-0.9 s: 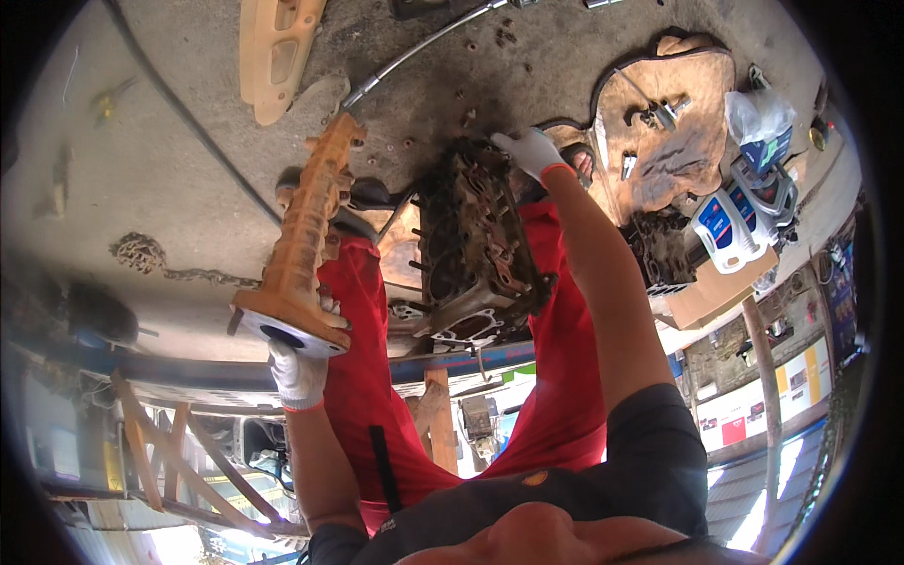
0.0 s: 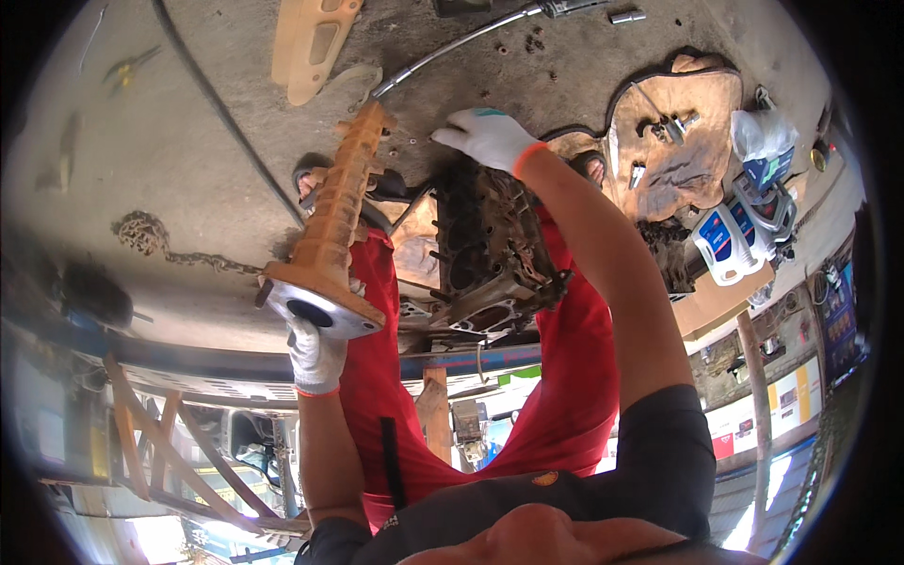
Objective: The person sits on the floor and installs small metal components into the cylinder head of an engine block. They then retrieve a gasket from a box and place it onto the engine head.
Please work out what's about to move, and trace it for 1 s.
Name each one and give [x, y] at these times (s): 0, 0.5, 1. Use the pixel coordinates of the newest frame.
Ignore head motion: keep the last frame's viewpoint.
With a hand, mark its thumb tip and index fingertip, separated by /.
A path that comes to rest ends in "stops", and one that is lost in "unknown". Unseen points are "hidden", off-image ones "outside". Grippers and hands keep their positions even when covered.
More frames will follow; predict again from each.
orange-brown metal manifold with flange: [336, 219] [352, 225] [359, 218]
left hand: [291, 328]/[306, 268] [312, 330]/[314, 274] [319, 333]/[325, 278]

